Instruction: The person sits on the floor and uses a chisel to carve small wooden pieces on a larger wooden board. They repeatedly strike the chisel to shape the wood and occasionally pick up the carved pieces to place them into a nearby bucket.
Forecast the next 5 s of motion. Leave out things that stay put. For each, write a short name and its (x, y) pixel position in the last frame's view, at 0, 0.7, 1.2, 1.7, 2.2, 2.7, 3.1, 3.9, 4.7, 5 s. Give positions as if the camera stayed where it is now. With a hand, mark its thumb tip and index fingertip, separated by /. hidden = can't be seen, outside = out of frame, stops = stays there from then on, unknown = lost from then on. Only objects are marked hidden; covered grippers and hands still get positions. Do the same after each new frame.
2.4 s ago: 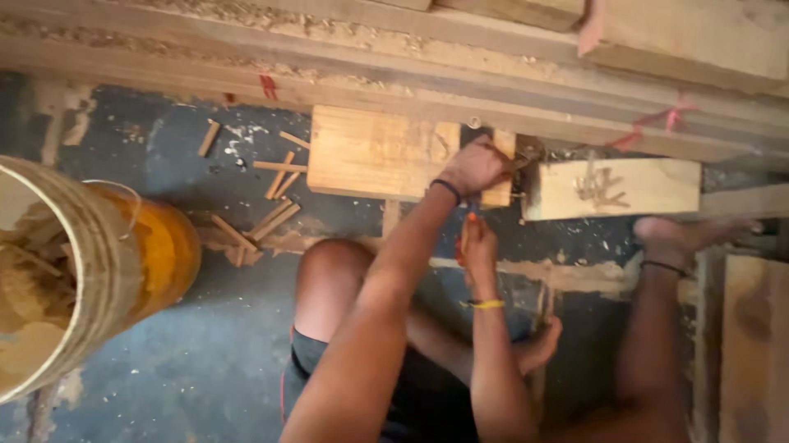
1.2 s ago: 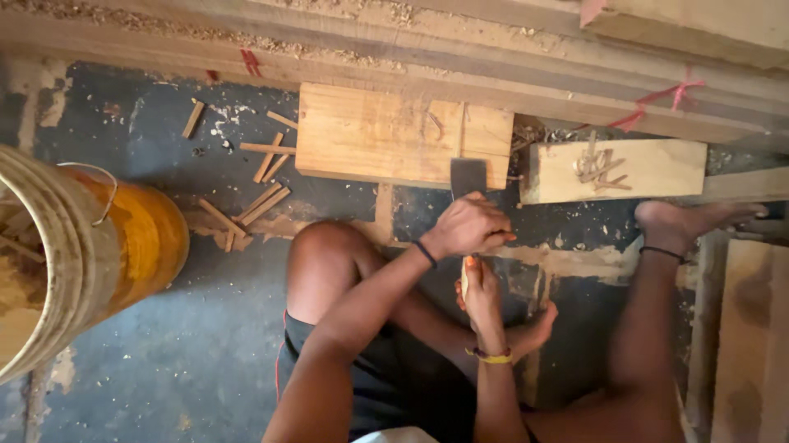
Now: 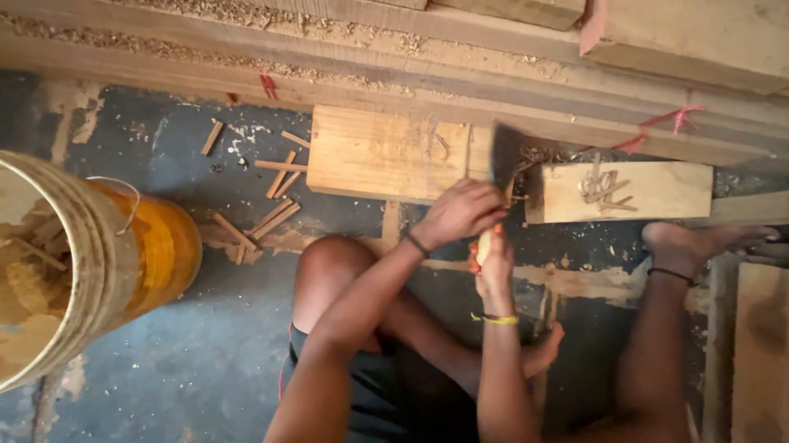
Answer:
wide-bladed chisel with wooden handle: (496, 199) (498, 232) (501, 243) (497, 248) (481, 250) (478, 249) (477, 248) (474, 243) (479, 192) (483, 191)
left hand: (501, 214)/(501, 202) (463, 184)/(466, 165) (461, 178)/(468, 146) (472, 184)/(462, 136) (520, 258)/(508, 241) (516, 254)/(493, 244) (517, 252)/(490, 244) (511, 246)/(488, 235) (520, 189)/(502, 185) (521, 215)/(502, 211)
right hand: (501, 227)/(484, 236) (497, 263)/(484, 267) (502, 271)/(489, 277) (500, 280)/(488, 283) (486, 283)/(474, 291) (485, 282)/(474, 289) (484, 281)/(471, 289) (474, 277)/(462, 288) (481, 222)/(470, 230) (497, 231)/(479, 244)

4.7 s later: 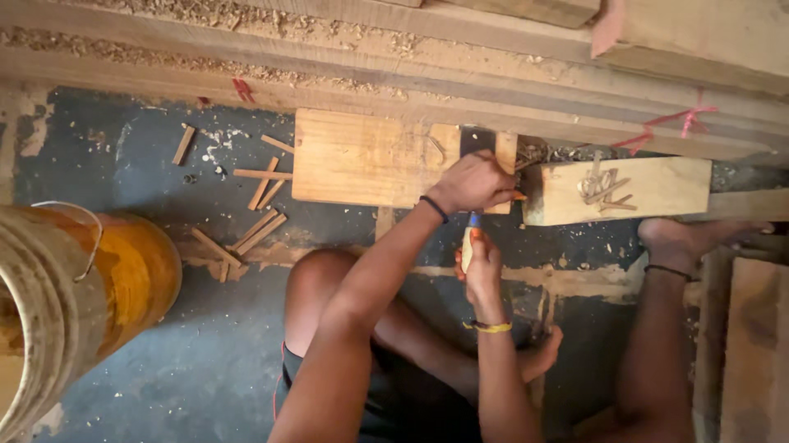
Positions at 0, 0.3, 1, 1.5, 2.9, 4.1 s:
wide-bladed chisel with wooden handle: (475, 199) (480, 199) (512, 244) (506, 259) (475, 259) (473, 260)
left hand: (519, 199)/(500, 193) (520, 228)/(501, 224) (464, 194)/(450, 148) (457, 183)/(447, 154) (515, 264)/(495, 256) (516, 258)/(485, 252)
right hand: (477, 230)/(466, 238) (494, 238)/(475, 252) (535, 288)/(506, 282) (507, 296)/(490, 293) (483, 294)/(471, 301) (481, 294)/(470, 305)

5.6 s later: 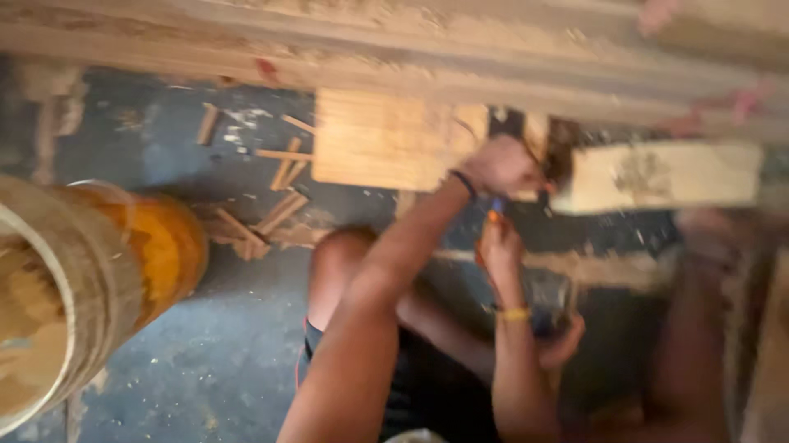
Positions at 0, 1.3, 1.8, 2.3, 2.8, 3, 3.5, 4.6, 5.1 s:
wide-bladed chisel with wooden handle: (499, 185) (516, 255) (514, 255) (511, 256) (506, 249) (506, 244) (509, 221) (513, 189) (535, 200)
thin wooden strip: (496, 143) (496, 143) (496, 143) (496, 143) (496, 143) (496, 143) (496, 143) hidden (512, 147)
left hand: (548, 196)/(523, 189) (559, 261)/(528, 253) (558, 258)/(526, 251) (557, 258)/(522, 248) (549, 256)/(523, 251) (549, 252)/(522, 243) (552, 229)/(522, 219) (533, 219)/(533, 206) (505, 190)/(507, 156)
right hand: (496, 218)/(488, 227) (522, 288)/(510, 300) (524, 289)/(511, 297) (511, 289)/(504, 304) (501, 283)/(492, 296) (501, 279)/(492, 290) (501, 253)/(493, 265) (526, 220)/(502, 238) (541, 231)/(518, 241)

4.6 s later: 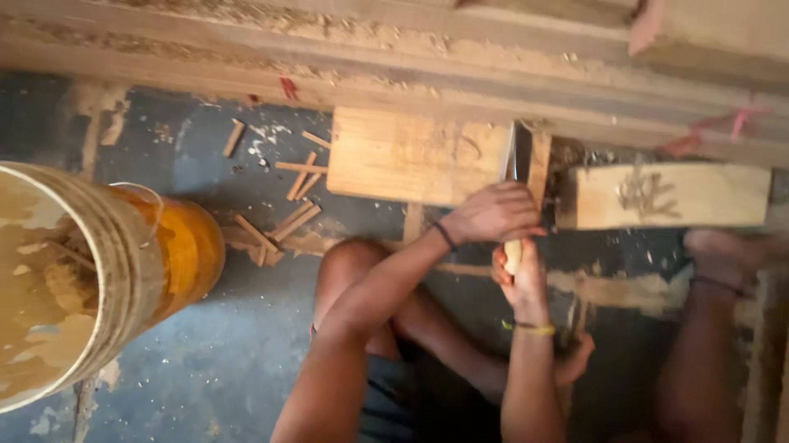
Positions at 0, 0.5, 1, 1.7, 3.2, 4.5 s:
wide-bladed chisel with wooden handle: (515, 199) (538, 211) (553, 246) (537, 258) (505, 223) (589, 297)
thin wooden strip: hidden (513, 157) (514, 153) (510, 155) (504, 141) (511, 152)
left hand: (534, 228)/(534, 215) (507, 199)/(509, 166) (510, 193)/(513, 164) (519, 196)/(510, 148) (446, 124)/(440, 116) (514, 183)/(492, 162)
right hand: (528, 231)/(505, 248) (543, 242)/(520, 251) (553, 277)/(537, 284) (538, 296)/(525, 295) (506, 256)/(494, 263) (584, 333)/(568, 330)

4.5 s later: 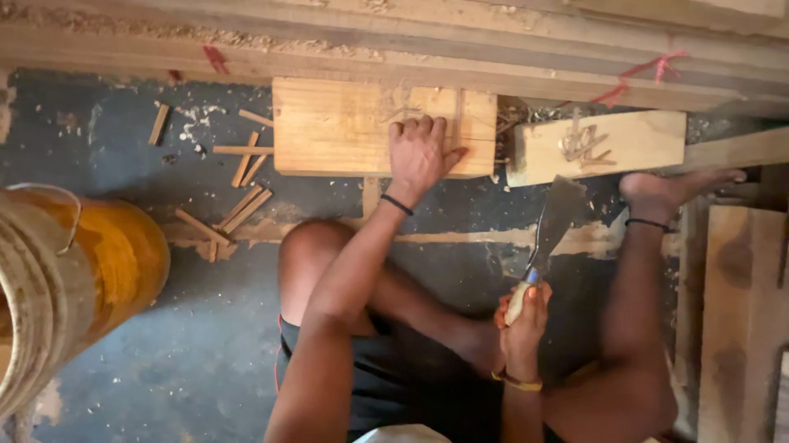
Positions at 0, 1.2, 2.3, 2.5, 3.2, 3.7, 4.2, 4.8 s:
wide-bladed chisel with wooden handle: (540, 252) (600, 283) (584, 270) (579, 265) (586, 274) (586, 256) (409, 149) (528, 167)
thin wooden strip: (457, 118) (564, 152) (586, 152) stops
thin wooden strip: (202, 226) (202, 226) (202, 226) (202, 226) (202, 226) (202, 226) (202, 226) (183, 224)
left hand: (463, 150)/(440, 131) (565, 159)/(554, 152) (326, 130)/(299, 80) (243, 119)/(193, 82) (553, 173)/(558, 139) (367, 125)/(351, 90) (235, 227)/(211, 215) (214, 233)/(195, 220)
right hand: (539, 286)/(524, 286) (584, 309)/(564, 306) (568, 292)/(548, 288) (563, 285)/(545, 284) (578, 299)/(556, 296) (565, 281)/(550, 281) (417, 187)/(425, 191) (518, 203)/(512, 206)

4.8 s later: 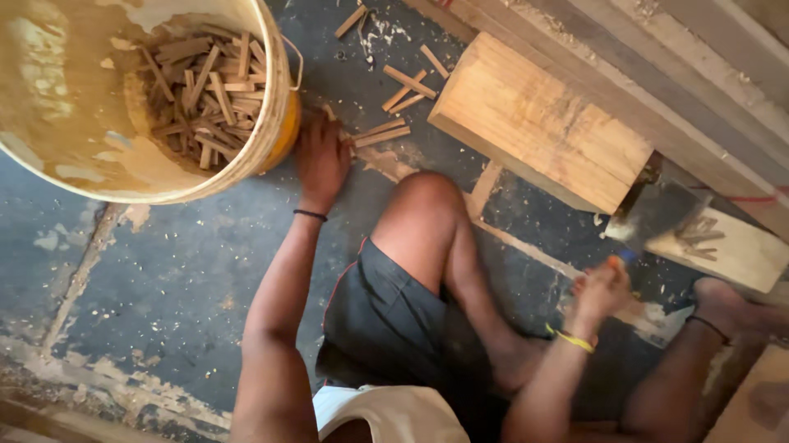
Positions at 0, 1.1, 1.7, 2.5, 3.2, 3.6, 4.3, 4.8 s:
wide-bladed chisel with wooden handle: (641, 239) (614, 244) (575, 243) (571, 245) (569, 252) (567, 266) (561, 259) (562, 257)
thin wooden strip: (333, 121) (360, 116) (587, 170) (593, 161) (597, 154) (615, 152) (603, 158) (603, 158)
left hand: (345, 144)/(338, 123) (359, 122)/(353, 117) (574, 173)/(579, 162) (614, 152)/(604, 122) (572, 184)/(599, 148) (598, 216)/(624, 153) (599, 285)/(576, 262) (602, 283)/(576, 261)
right hand: (612, 265)/(603, 265) (593, 268)/(581, 268) (556, 269)/(545, 274) (552, 273)/(542, 278) (551, 281)/(554, 274) (552, 295)/(558, 284) (555, 295)/(551, 280) (560, 294)/(554, 279)

